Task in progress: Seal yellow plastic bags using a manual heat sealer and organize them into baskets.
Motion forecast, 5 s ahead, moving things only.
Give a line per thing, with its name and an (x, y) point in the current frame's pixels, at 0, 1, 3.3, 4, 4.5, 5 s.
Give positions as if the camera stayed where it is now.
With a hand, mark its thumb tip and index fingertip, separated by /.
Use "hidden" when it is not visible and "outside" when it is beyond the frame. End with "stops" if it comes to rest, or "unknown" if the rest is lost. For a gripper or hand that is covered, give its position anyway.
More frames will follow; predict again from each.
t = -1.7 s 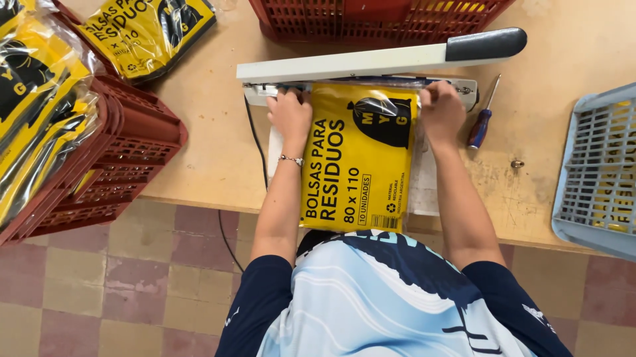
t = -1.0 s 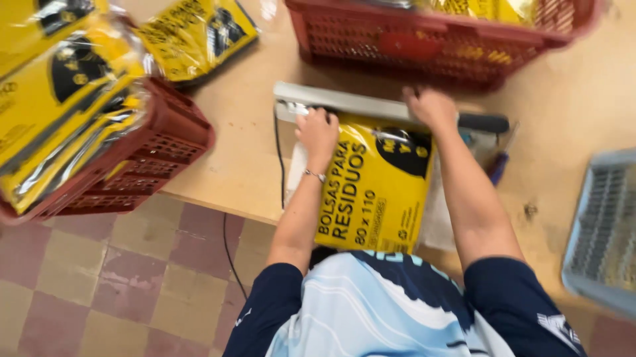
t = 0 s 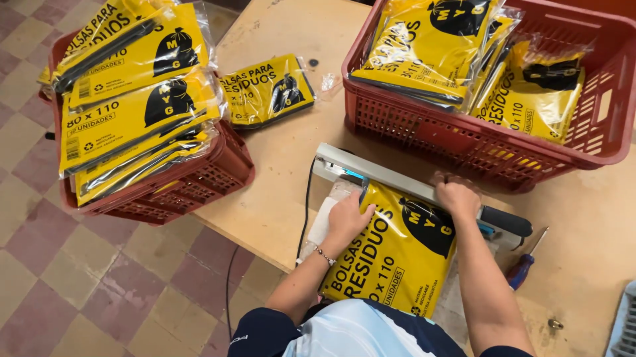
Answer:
heat sealer lever arm with black grip: (422, 188) (422, 187) (445, 180) stops
yellow pack of trash bags: (396, 250) (393, 251) (529, 99) stops
yellow pack of trash bags: (134, 119) (134, 119) (128, 116) (129, 121) (137, 122) (248, 230)
left hand: (379, 205)/(361, 205) (375, 216)/(360, 208) (197, 133)/(191, 121) (179, 131)/(193, 117) (174, 94)/(176, 104) (257, 180)/(269, 201)

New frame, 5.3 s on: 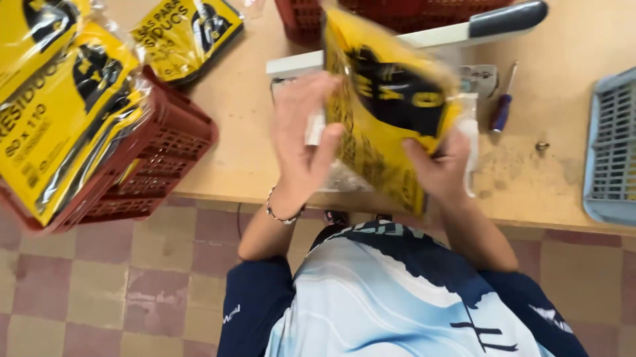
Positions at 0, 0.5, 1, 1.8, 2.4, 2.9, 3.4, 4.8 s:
heat sealer lever arm with black grip: (412, 42) (412, 42) (412, 42) (407, 41) (383, 73) (383, 69) (384, 68) (402, 45)
yellow pack of trash bags: (388, 114) (380, 151) (374, 143) (377, 141) (377, 141) (375, 132) (376, 134) (382, 142)
left hand: (342, 124)/(334, 85) (340, 114)/(335, 112) (320, 85)/(321, 88) (319, 82)/(315, 91) (326, 90)/(319, 89) (342, 105)/(322, 98) (342, 107)/(323, 97) (344, 130)/(340, 126)
right hand: (403, 140)/(418, 121) (428, 121)/(434, 115) (434, 78)/(431, 79) (400, 10)/(408, 17) (392, 41)/(404, 50) (394, 39)/(404, 51) (394, 40)/(404, 50) (423, 102)/(437, 89)

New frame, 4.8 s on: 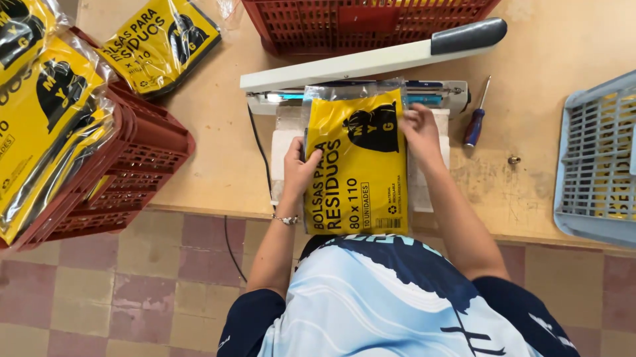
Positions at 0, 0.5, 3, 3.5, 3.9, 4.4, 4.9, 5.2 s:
yellow pack of trash bags: (356, 161) (355, 161) outside stops
yellow pack of trash bags: hidden hidden outside outside outside (28, 135) outside (269, 140)
left hand: (319, 148)/(314, 144) (303, 99)/(305, 97) outside outside outside (14, 129)/outside (18, 132)/outside (221, 174)/(209, 170)
right hand: (397, 120)/(412, 107) (399, 90)/(396, 96) unknown

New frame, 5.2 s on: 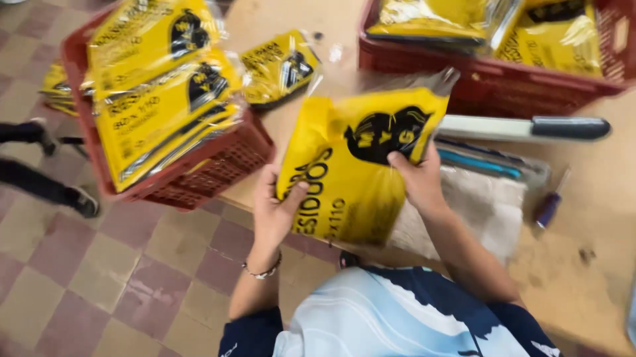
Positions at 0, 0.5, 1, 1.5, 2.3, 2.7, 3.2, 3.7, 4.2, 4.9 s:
heat sealer lever arm with black grip: (482, 126) (482, 126) (482, 126) (482, 126) (482, 126) (482, 126) (482, 126) (460, 126) (428, 144) (433, 152)
yellow pack of trash bags: (358, 164) (408, 217) (405, 214) (406, 213) (410, 208) (411, 206) (410, 203) (408, 203) (407, 206) (413, 203)
left hand: (302, 183)/(293, 176) (380, 166)/(373, 170) (374, 148)/(368, 154) (378, 145)/(370, 152) (370, 143)/(370, 143) (375, 139)/(372, 143) (433, 179)/(426, 162) (445, 191)/(435, 159) (439, 181)/(431, 160) (387, 177)/(374, 167)
right hand: (390, 156)/(405, 133) (457, 182)/(461, 179) (480, 163)/(472, 147) (483, 158)/(480, 157) (482, 165)/(487, 163) (481, 158)/(476, 157) (481, 158)/(474, 155) (469, 96)/(466, 104) (454, 129)/(455, 134) (458, 139)/(457, 140)

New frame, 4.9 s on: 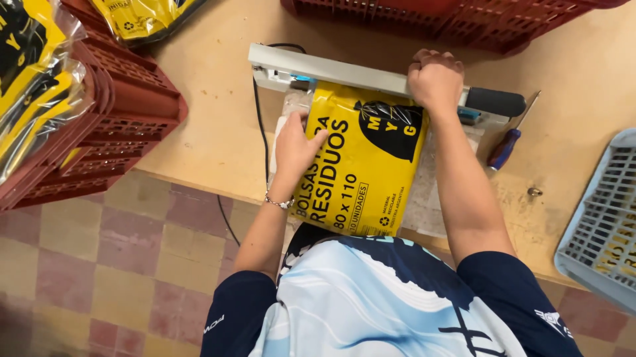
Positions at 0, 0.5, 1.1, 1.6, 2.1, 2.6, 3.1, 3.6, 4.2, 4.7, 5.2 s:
heat sealer lever arm with black grip: (388, 81) (390, 84) (388, 83) (391, 75) (404, 73) stops
yellow pack of trash bags: (360, 159) (362, 159) (361, 159) (361, 160) (360, 156) (455, 79) (462, 20) outside hidden hidden hidden
yellow pack of trash bags: (20, 48) (20, 48) (20, 48) (20, 48) (20, 48) (20, 48) (20, 48) outside outside (18, 112) (257, 155)
left hand: (327, 131)/(312, 117) (328, 123)/(316, 118) (330, 119)/(319, 124) (331, 116)/(321, 123) (327, 128)/(321, 127) (285, 163)/(256, 147) (208, 206)/(192, 200) (35, 116)/(36, 96) (28, 111)/(2, 92) (50, 99)/(67, 111) (182, 154)/(128, 126)
right hand: (417, 65)/(417, 64) (417, 68)/(418, 69) (418, 66)/(418, 70) (419, 61)/(417, 68) (428, 111)/(422, 105) (505, 140)/(546, 127) unknown

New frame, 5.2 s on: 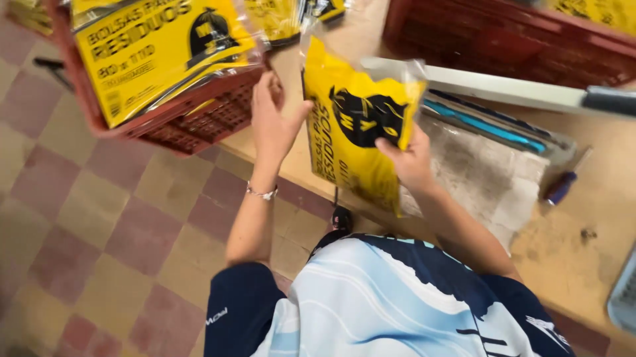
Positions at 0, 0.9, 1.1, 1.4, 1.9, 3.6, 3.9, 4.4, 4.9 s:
heat sealer lever arm with black grip: (512, 88) (512, 88) (512, 88) (512, 88) (512, 88) (492, 96) (452, 109) (452, 117) (452, 118)
yellow pack of trash bags: (358, 129) (409, 181) (410, 180) (410, 180) (412, 177) (415, 178) (414, 181) stops
left hand: (312, 106)/(275, 75) (399, 108)/(395, 115) (398, 108)/(394, 115) (397, 104)/(393, 112) (389, 104)/(393, 103) (394, 97)/(388, 97) (395, 96)/(392, 98) (407, 135)/(392, 127) (410, 133)/(392, 132)
right hand: (371, 141)/(384, 114) (494, 152)/(495, 150) (510, 134)/(512, 136) (511, 140)/(517, 123) (502, 142)/(515, 141) (500, 60)/(502, 64) (481, 84)/(485, 95) (475, 89)/(478, 104) (473, 89)/(478, 104)

